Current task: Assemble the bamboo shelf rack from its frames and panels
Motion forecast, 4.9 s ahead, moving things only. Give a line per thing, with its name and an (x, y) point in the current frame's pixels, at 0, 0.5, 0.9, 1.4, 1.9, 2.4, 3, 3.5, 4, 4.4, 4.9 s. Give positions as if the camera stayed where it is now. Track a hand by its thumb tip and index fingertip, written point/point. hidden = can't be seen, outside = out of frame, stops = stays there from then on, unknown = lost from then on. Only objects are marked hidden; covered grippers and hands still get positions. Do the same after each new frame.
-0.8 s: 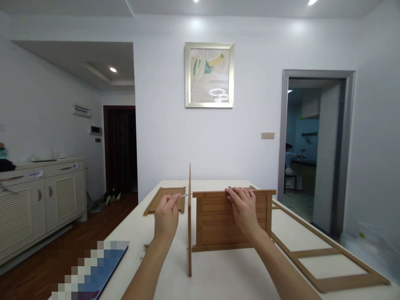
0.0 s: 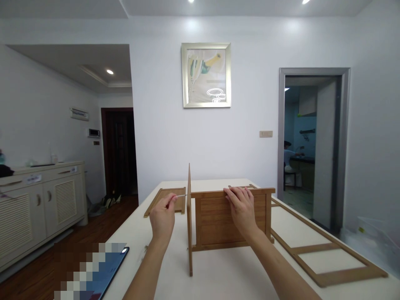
left hand: (175, 196)/(176, 195) (176, 194)/(176, 192) (178, 194)/(177, 193) (177, 193)/(170, 194) (180, 191)/(172, 192) (177, 192)/(171, 193) (178, 193)/(172, 194) (176, 192)/(172, 193) (173, 201)/(171, 203) (176, 194)/(173, 197) (177, 198)/(175, 201)
right hand: (230, 195)/(223, 189) (230, 196)/(223, 189) (231, 196)/(224, 189) (231, 196)/(224, 189) (232, 197)/(224, 187) (230, 198)/(224, 187) (229, 198)/(223, 187) (231, 200)/(225, 189) (232, 206)/(226, 195) (234, 199)/(228, 189) (234, 200)/(228, 188)

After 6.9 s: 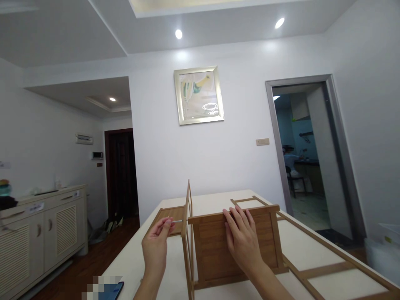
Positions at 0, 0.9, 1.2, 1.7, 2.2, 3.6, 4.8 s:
right hand: (229, 223)/(223, 210) (229, 223)/(223, 209) (229, 223)/(223, 209) (229, 223)/(223, 209) (221, 220)/(219, 209) (217, 221)/(213, 211) (217, 221)/(214, 211)

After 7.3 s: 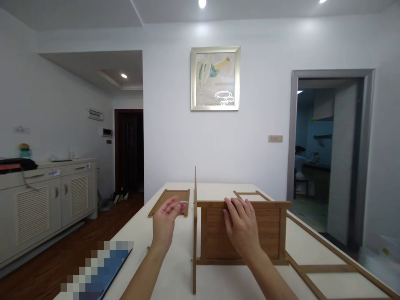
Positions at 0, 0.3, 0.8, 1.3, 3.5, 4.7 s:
small silver hex key: (185, 203) (185, 203) (187, 203) (187, 203) (185, 256) (183, 260)
left hand: (181, 203)/(177, 196) (183, 203)/(182, 200) (182, 201)/(180, 198) (183, 200)/(181, 196) (175, 252)/(179, 249) (175, 259)/(177, 258)
right hand: (227, 210)/(223, 197) (227, 210)/(224, 198) (235, 213)/(230, 199) (281, 231)/(290, 223) unknown

